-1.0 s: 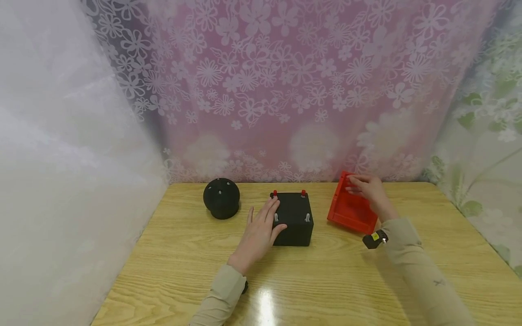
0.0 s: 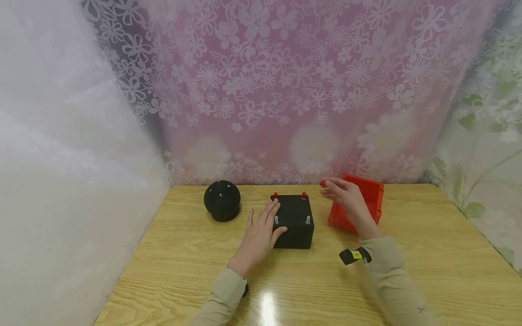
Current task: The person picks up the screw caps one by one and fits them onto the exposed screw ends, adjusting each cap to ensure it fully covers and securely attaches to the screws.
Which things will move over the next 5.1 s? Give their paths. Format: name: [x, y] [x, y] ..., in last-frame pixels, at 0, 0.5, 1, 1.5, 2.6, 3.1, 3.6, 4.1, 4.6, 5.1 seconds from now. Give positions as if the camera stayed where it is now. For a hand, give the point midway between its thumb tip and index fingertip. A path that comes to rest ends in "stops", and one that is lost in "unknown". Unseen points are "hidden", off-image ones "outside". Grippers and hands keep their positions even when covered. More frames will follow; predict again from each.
small red screw cap: [323, 183] [309, 187] [299, 192] [286, 200] [277, 215] stops
right hand: [329, 180] [315, 183] [305, 188] [292, 197] [280, 213] [279, 216] [281, 215] [293, 196] [327, 174] [351, 174]

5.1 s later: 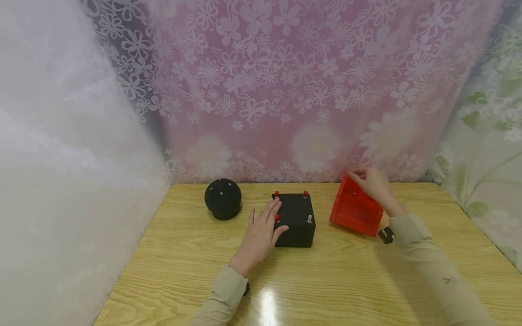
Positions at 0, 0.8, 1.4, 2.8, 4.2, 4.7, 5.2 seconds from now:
small red screw cap: hidden hidden hidden [351, 180] [329, 192] [320, 198] [314, 209]
right hand: [353, 173] [361, 192] [359, 195] [355, 180] [334, 188] [324, 194] [317, 204]

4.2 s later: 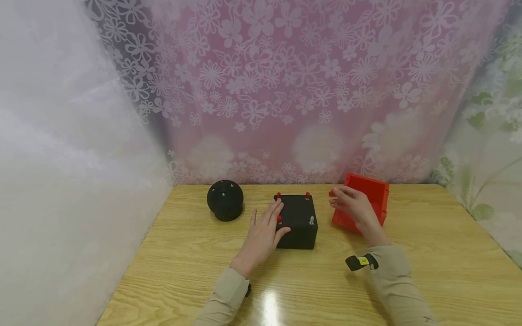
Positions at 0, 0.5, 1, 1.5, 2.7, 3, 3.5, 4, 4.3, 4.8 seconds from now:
small red screw cap: [331, 193] [322, 200] [316, 210] [313, 214] [312, 218] stops
right hand: [337, 190] [326, 195] [320, 206] [318, 210] [315, 219] stops

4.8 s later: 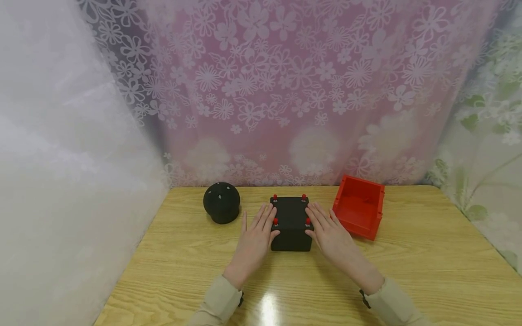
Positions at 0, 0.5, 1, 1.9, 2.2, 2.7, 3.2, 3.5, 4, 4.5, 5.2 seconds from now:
black cube block with screws: [291, 224] [291, 223] [291, 219] [291, 211] [290, 209] [290, 203] [289, 198] stops
small red screw cap: [276, 221] [276, 220] [276, 217] [277, 207] [277, 204] [276, 199] [276, 193] stops
small red screw cap: [308, 221] [308, 221] [308, 217] [307, 207] [306, 204] [305, 199] [303, 193] stops
right hand: [312, 222] [311, 221] [310, 216] [310, 208] [310, 206] [309, 200] [308, 195] [307, 193] [313, 194] [306, 200] [252, 196]

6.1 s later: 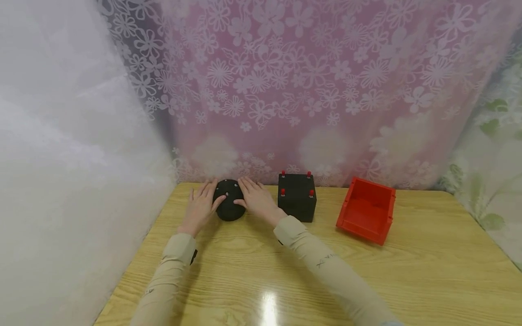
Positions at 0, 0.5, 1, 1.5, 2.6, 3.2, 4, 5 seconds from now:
black round dome with screws: [230, 199] [230, 201] [231, 204] [233, 208] [239, 218] [242, 221] [249, 226] [260, 231]
left hand: [227, 188] [227, 189] [229, 194] [231, 198] [236, 206] [240, 210] [247, 215] [258, 219]
right hand: [242, 190] [242, 192] [244, 195] [246, 200] [252, 209] [258, 216] [263, 219] [275, 224]

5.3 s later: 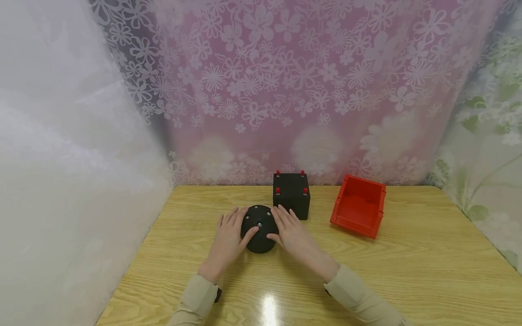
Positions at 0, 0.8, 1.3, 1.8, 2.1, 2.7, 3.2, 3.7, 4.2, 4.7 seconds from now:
black round dome with screws: [260, 229] [272, 229] [283, 231] [289, 230] [293, 230] stops
left hand: [259, 218] [272, 218] [282, 218] [289, 218] [292, 218] stops
right hand: [276, 223] [288, 224] [299, 226] [306, 226] [309, 226] [306, 221] [307, 222] [307, 221] [335, 192] [359, 182]

